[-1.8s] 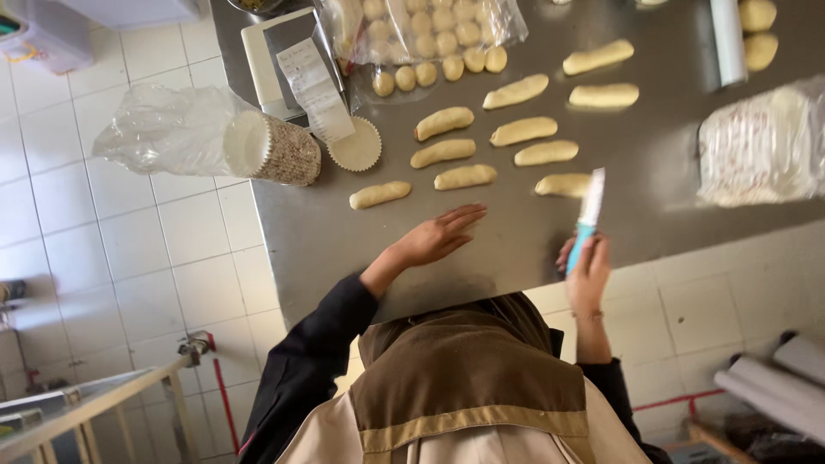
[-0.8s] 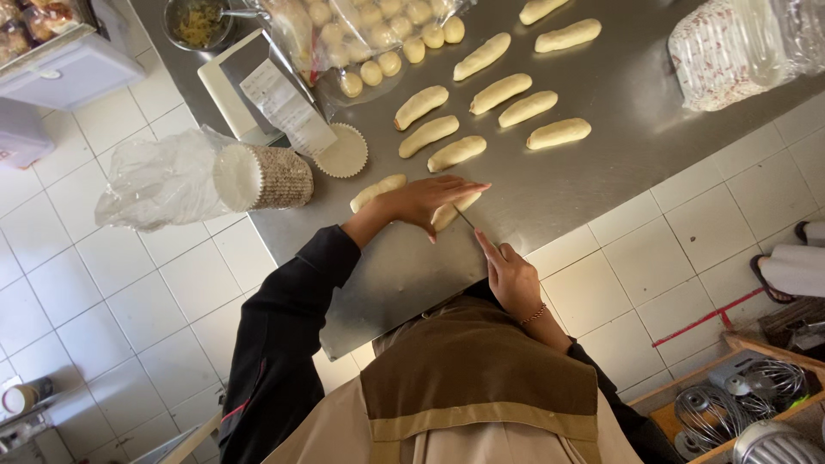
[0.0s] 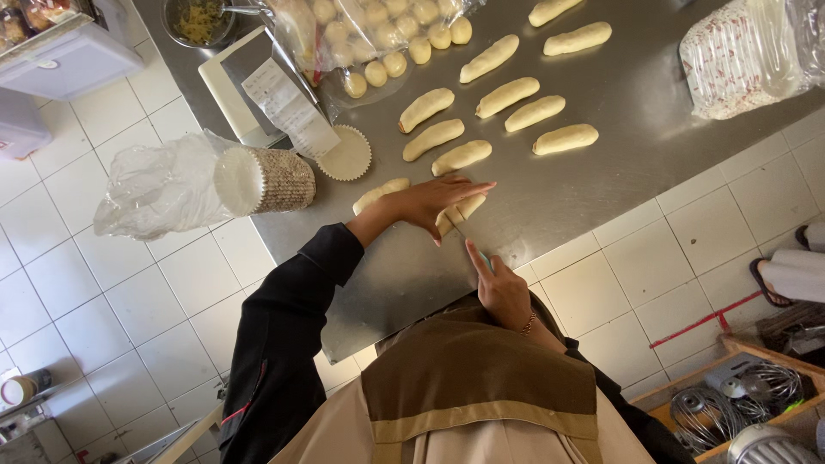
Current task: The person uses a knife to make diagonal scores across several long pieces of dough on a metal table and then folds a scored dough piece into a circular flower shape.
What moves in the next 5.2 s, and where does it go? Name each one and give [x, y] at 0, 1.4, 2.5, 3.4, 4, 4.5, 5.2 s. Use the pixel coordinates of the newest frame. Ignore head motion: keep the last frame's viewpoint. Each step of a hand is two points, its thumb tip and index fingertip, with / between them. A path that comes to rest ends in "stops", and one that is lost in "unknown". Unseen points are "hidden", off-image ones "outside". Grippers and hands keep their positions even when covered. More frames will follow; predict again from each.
small knife with turquoise handle: [464, 235] [467, 250] [494, 234] [501, 219] [509, 246] [451, 249] [412, 258]
long dough piece: [380, 193] [380, 193] [380, 193] [380, 193] [397, 195] [411, 196] [409, 237]
left hand: [432, 250]/[495, 183] [438, 251]/[495, 184] [435, 253]/[492, 187] [438, 249]/[493, 183] [426, 253]/[446, 189] [399, 220]/[394, 196] [384, 291]/[406, 210]
right hand: [478, 268]/[470, 242] [476, 275]/[465, 248] [508, 264]/[496, 237] [516, 245]/[504, 218] [529, 269]/[522, 249] [474, 269]/[463, 252] [442, 277]/[416, 258]

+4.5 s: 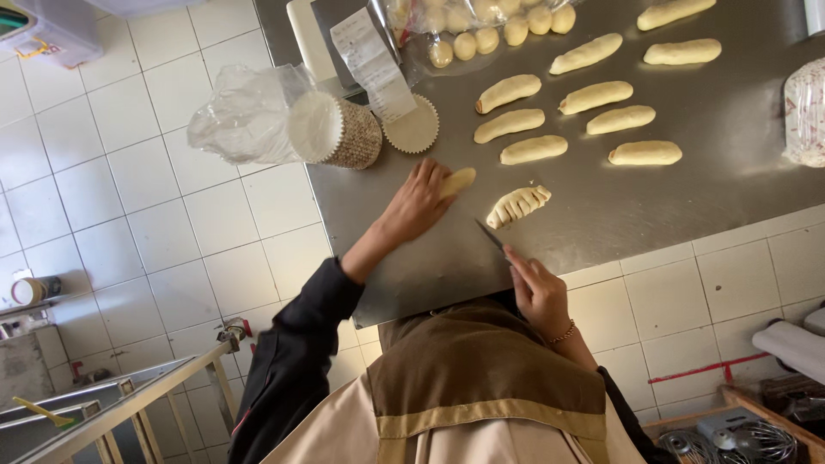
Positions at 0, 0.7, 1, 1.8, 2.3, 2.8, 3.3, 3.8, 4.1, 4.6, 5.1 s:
small knife with turquoise handle: [495, 241] [453, 242] [459, 242] [483, 268] [476, 238] [457, 263] [470, 253] [474, 253] [458, 235] [469, 224] [467, 225]
long dough piece: [451, 184] [434, 225] [436, 226] [436, 233] [436, 229] [437, 225] [437, 223] [434, 227] [432, 228] [431, 229] [450, 224]
left hand: [447, 202]/[449, 178] [415, 271]/[456, 194] [421, 270]/[455, 192] [426, 270]/[455, 194] [425, 268]/[454, 193] [427, 264]/[454, 189] [426, 260]/[455, 186] [423, 264]/[452, 190] [423, 265]/[452, 192] [420, 266]/[450, 193] [414, 284]/[445, 198]
right hand: [513, 266]/[509, 246] [479, 267]/[459, 243] [478, 265]/[458, 240] [495, 280]/[472, 264] [491, 261]/[472, 237] [472, 280]/[447, 258] [480, 266]/[460, 245] [487, 267]/[467, 248] [478, 256]/[458, 234] [490, 248]/[472, 227] [493, 245]/[471, 227]

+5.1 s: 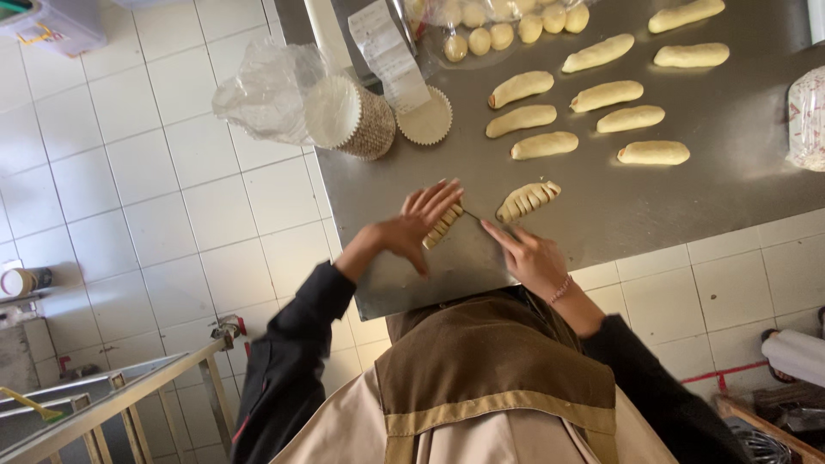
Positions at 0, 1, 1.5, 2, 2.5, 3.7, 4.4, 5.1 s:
small knife with turquoise handle: [480, 220] [684, 206] [529, 209] [474, 235] [439, 228] [425, 235] [426, 221] [426, 207]
long dough piece: [544, 146] [598, 154] [425, 208] [405, 221] [393, 220] [398, 218] [406, 215] [405, 214]
left hand: [423, 277]/[460, 191] [582, 161]/[572, 141] [438, 213]/[404, 190] [419, 258]/[426, 178] [399, 261]/[414, 174] [414, 255]/[417, 179] [419, 249]/[425, 183] [420, 251]/[413, 172]
right hand: [504, 241]/[483, 223] [682, 222]/[692, 197] [538, 222]/[530, 206] [484, 248]/[473, 225] [464, 253]/[446, 232] [461, 251]/[429, 234] [456, 246]/[428, 232] [460, 219]/[432, 208]

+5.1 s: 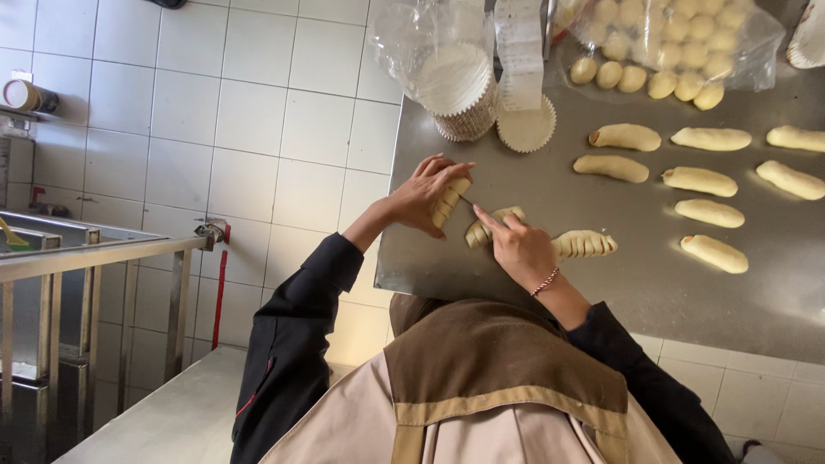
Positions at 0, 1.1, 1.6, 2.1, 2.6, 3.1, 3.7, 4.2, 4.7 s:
small knife with turquoise handle: [469, 204] [468, 221] [474, 225] [468, 212] [482, 200] [511, 220] [737, 307] [751, 335] [742, 345]
long dough piece: [449, 201] [450, 203] [451, 205] [448, 205] [446, 205] [444, 207] [416, 188] stops
long dough piece: [611, 168] [611, 168] [611, 168] [611, 168] [611, 168] [611, 168] [587, 181] [636, 232] [681, 312]
left hand: [441, 242]/[471, 164] [442, 243]/[473, 172] [444, 243]/[474, 172] [443, 244]/[473, 174] [442, 245]/[473, 175] [444, 255]/[477, 187] [592, 198]/[585, 172] [644, 249]/[623, 228] [668, 356]/[707, 288]
right hand: [496, 228]/[474, 207] [498, 247]/[476, 226] [511, 247]/[485, 230] [491, 234]/[473, 214] [509, 222]/[491, 202] [539, 243]/[523, 223] [736, 328]/[742, 302] [746, 352]/[753, 329] [740, 359]/[746, 336]

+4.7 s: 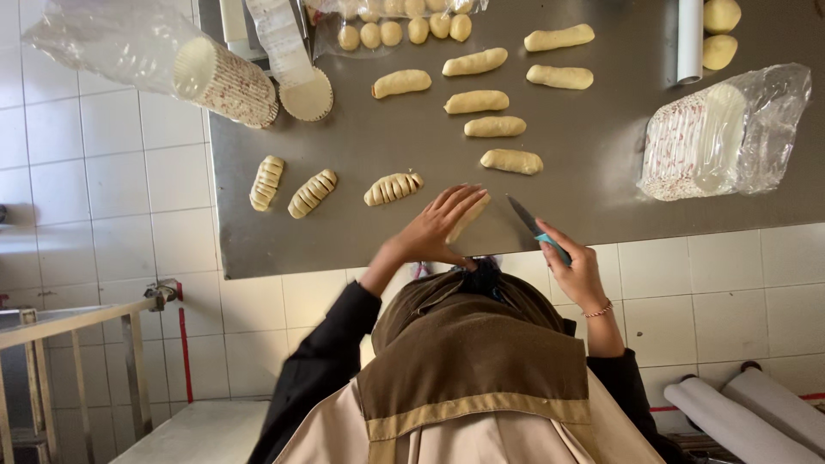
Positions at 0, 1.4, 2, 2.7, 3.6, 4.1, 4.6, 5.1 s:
small knife with turquoise handle: [538, 231] [482, 240] [496, 215] [484, 246] [490, 232] [492, 217] [501, 207] [566, 221]
left hand: [473, 263]/[474, 185] [459, 256]/[492, 174] [457, 256]/[490, 175] [459, 257]/[492, 174] [458, 256]/[489, 173] [458, 257]/[488, 175] [459, 259]/[489, 173] [481, 226]/[468, 177]
right hand: [540, 245]/[538, 221] [502, 262]/[487, 237] [520, 237]/[503, 215] [500, 268]/[483, 243] [509, 256]/[491, 232] [514, 241]/[495, 218] [522, 230]/[508, 208] [568, 235]/[566, 216]

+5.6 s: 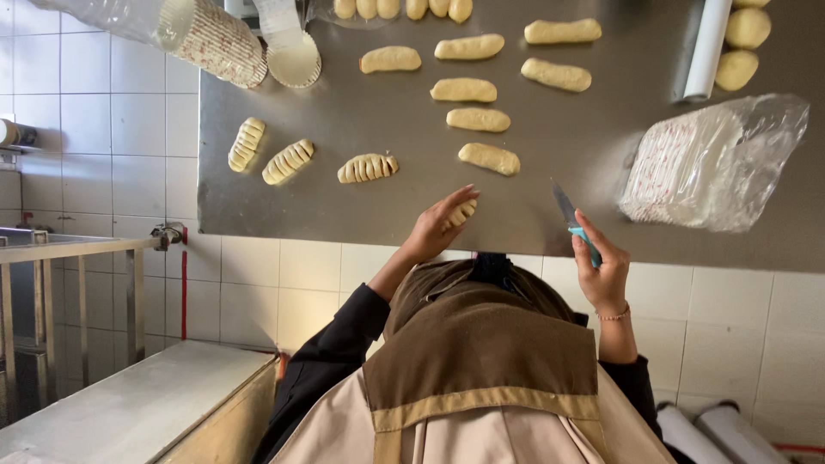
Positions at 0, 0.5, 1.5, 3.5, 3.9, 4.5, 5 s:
small knife with turquoise handle: [574, 226] [570, 197] [512, 167] hidden hidden [645, 228] [470, 218]
long dough piece: [460, 213] [363, 137] [358, 125] hidden [330, 134] stops
left hand: [466, 228]/[469, 186] [307, 112]/[333, 84] [342, 111]/[326, 80] outside outside [545, 280]/[592, 230] [425, 212]/[444, 143]
right hand: [575, 241]/[578, 217] [570, 216]/[574, 189] [505, 185]/[527, 153] unknown

